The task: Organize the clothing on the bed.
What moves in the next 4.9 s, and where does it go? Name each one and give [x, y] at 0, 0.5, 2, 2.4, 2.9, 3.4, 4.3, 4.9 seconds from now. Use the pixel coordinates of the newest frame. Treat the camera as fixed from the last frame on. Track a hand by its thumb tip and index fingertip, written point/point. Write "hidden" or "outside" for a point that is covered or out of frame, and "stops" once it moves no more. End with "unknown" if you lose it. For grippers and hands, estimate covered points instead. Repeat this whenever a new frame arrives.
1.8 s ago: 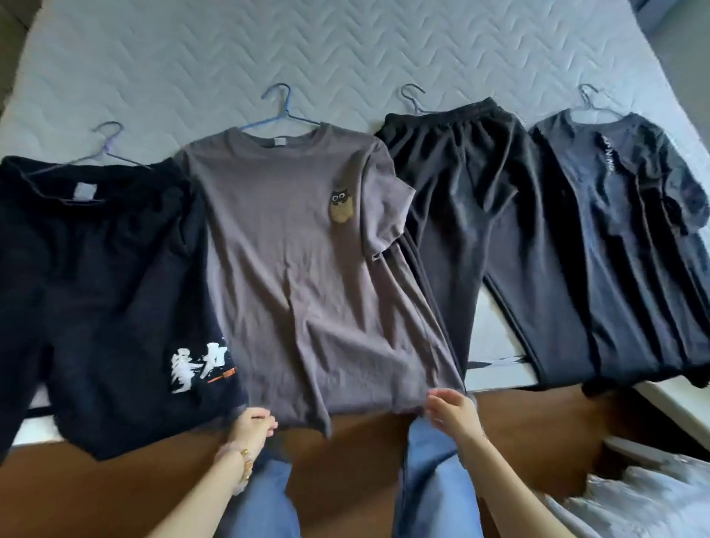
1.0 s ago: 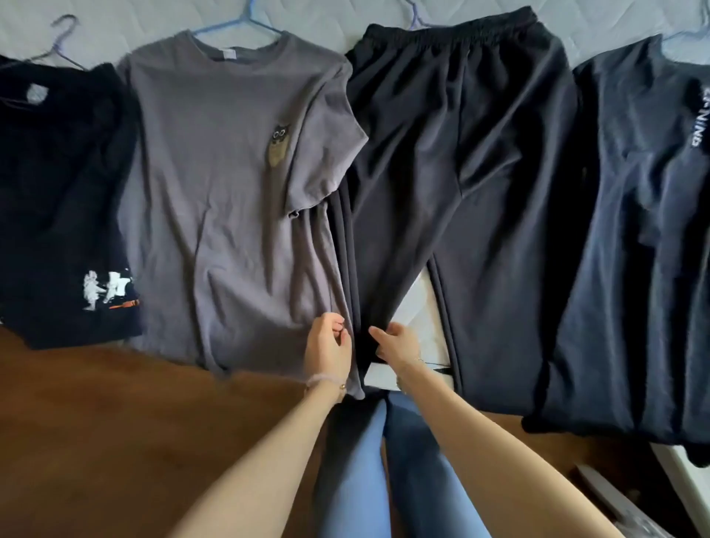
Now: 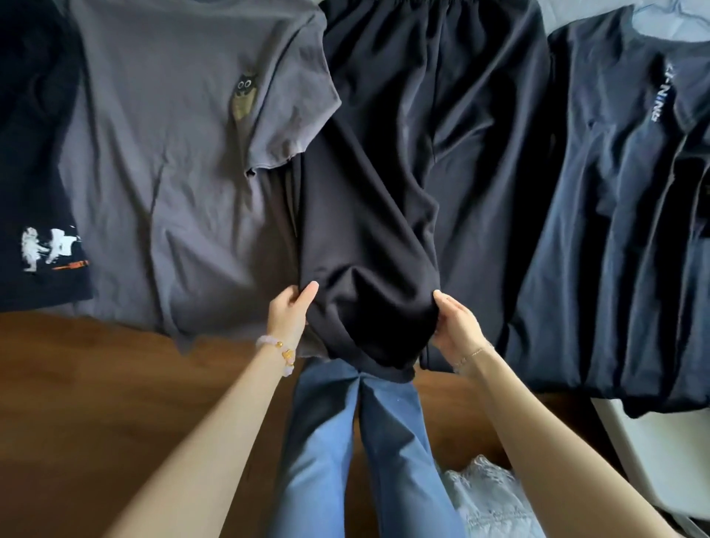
black long pants on purple hanger: [427, 161] [424, 170] [403, 159] stops
black Li-Ning T-shirt: [627, 211] [627, 211] [627, 211] [627, 211] [627, 211] [631, 211] [655, 235] [651, 233]
left hand: [319, 285]/[312, 299] [306, 347]/[306, 360] [240, 408]/[234, 394] [345, 363]/[352, 357] [493, 347]/[484, 332] [510, 345]/[488, 337] [515, 355]/[504, 361] [535, 311]/[490, 299]
right hand: [427, 293]/[421, 302] [411, 343]/[400, 339] [397, 408]/[393, 409] [491, 396]/[485, 381] [665, 399]/[661, 383] outside outside outside

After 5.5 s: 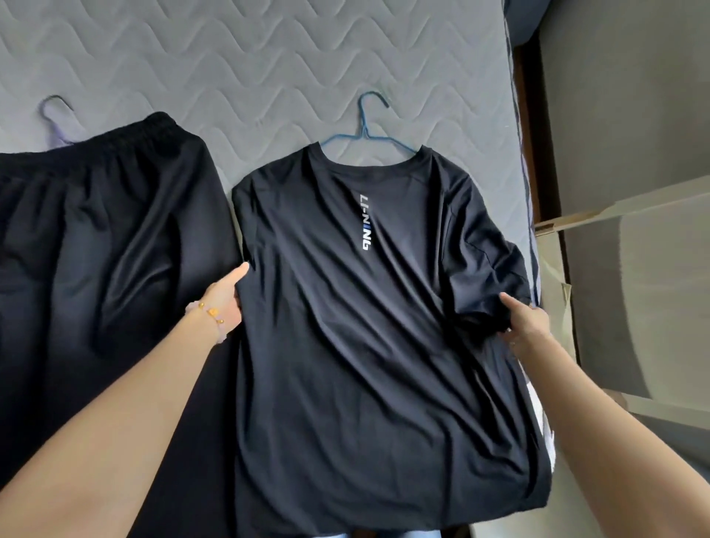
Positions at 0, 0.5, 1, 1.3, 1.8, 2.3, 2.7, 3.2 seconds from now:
black Li-Ning T-shirt: [377, 344] [390, 328] [394, 315] [392, 311] [366, 312] [351, 310] [346, 311] [358, 316]
left hand: [250, 262]/[263, 272] [252, 236]/[271, 245] [257, 226]/[258, 228] [257, 223]/[266, 229] [233, 242]/[225, 219] [202, 246]/[196, 231] [150, 221]/[144, 238] [155, 263]/[158, 267]
right hand: [498, 291]/[509, 298] [611, 260]/[625, 251] [485, 238]/[493, 215] [461, 227]/[466, 204] [252, 208]/[209, 199] [248, 193]/[247, 190] [243, 181]/[244, 181] [267, 221]/[251, 203]

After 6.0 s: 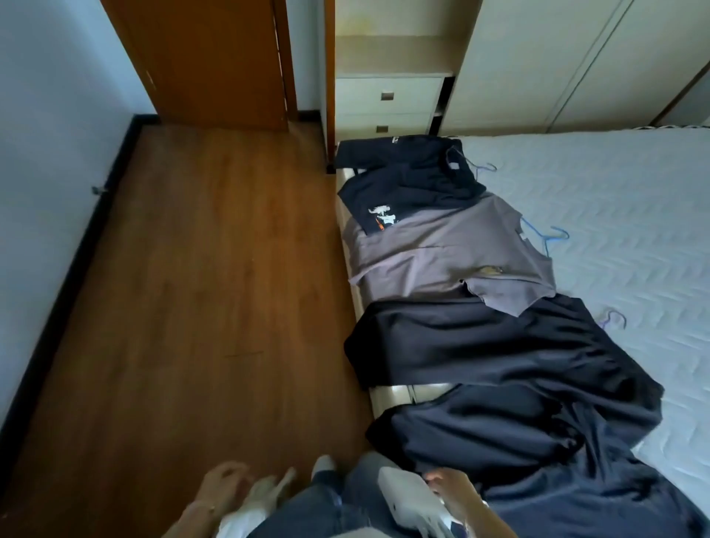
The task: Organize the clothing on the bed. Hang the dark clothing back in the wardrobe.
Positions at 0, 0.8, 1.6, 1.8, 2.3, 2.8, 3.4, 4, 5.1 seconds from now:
black long pants on purple hanger: [505, 361] [505, 361] [505, 361] [505, 361] [505, 361] [505, 361] [505, 361] [505, 361] [530, 397]
dark printed shorts on purple hanger: [405, 177] [405, 177] [405, 177] [405, 177] [410, 195] [399, 199] [421, 144] [466, 199] [460, 242]

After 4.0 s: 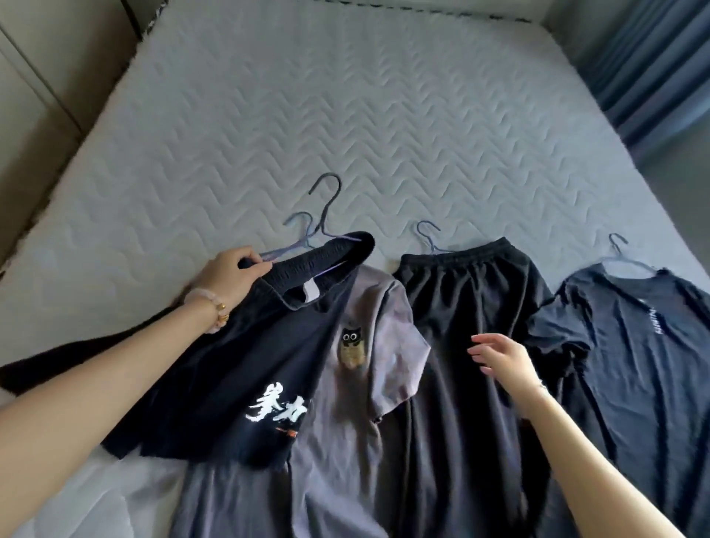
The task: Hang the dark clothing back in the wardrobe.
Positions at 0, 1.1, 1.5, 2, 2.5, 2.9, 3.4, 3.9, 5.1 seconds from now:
black long pants on purple hanger: [472, 388] [477, 343] [490, 354] [706, 469] outside outside hidden hidden hidden
dark printed shorts on purple hanger: [227, 366] [263, 357] [261, 353] [159, 382] outside hidden hidden hidden hidden
left hand: [274, 262]/[265, 272] [289, 265]/[286, 270] [285, 261]/[283, 267] [19, 145]/[36, 173] unknown
right hand: [479, 352]/[470, 340] [455, 258]/[457, 256] [488, 256]/[488, 260] outside unknown

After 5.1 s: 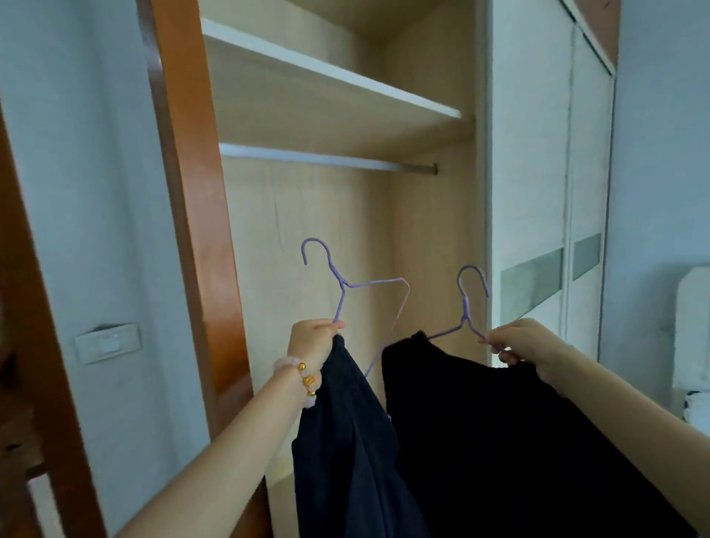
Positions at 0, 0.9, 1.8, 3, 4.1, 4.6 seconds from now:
black long pants on purple hanger: [510, 449] [424, 332] [337, 279] [350, 273] [363, 279] [363, 279]
dark printed shorts on purple hanger: [349, 455] [327, 343] [262, 272] [250, 295] [249, 342] [263, 345]
left hand: [334, 332]/[349, 325] [311, 265]/[319, 266] [269, 187]/[271, 187] [250, 200]/[252, 198] [252, 190]/[246, 194] [244, 198]/[246, 200]
right hand: [483, 343]/[485, 350] [392, 259]/[390, 260] [337, 215]/[326, 213] [340, 196]/[334, 197] [275, 349]/[260, 354] [307, 312]/[298, 316]

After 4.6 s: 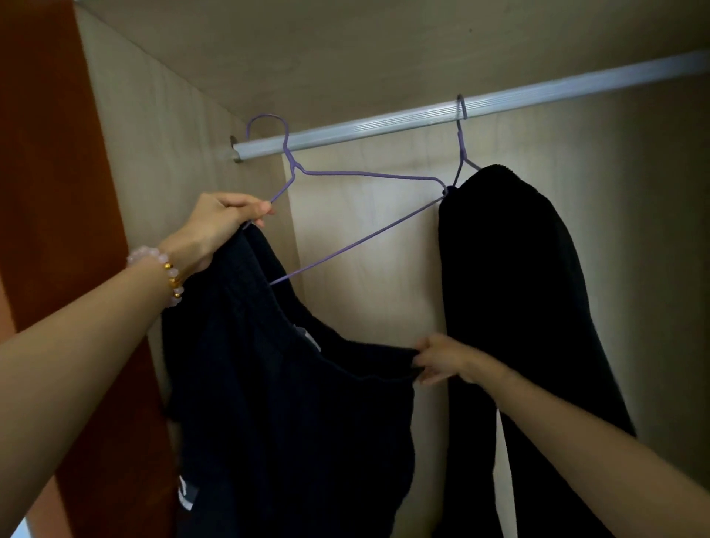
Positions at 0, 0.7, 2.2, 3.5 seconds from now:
black long pants on purple hanger: [521, 333] [521, 333] [521, 333] [491, 287]
dark printed shorts on purple hanger: [288, 410] [385, 375] [319, 355] [311, 316]
left hand: [272, 203]/[275, 206] [346, 230]/[351, 240] [291, 227]/[287, 229] [305, 205]/[306, 205]
right hand: [414, 364]/[405, 364] [561, 255]/[560, 258] [509, 212]/[489, 212] [490, 207]/[482, 193]

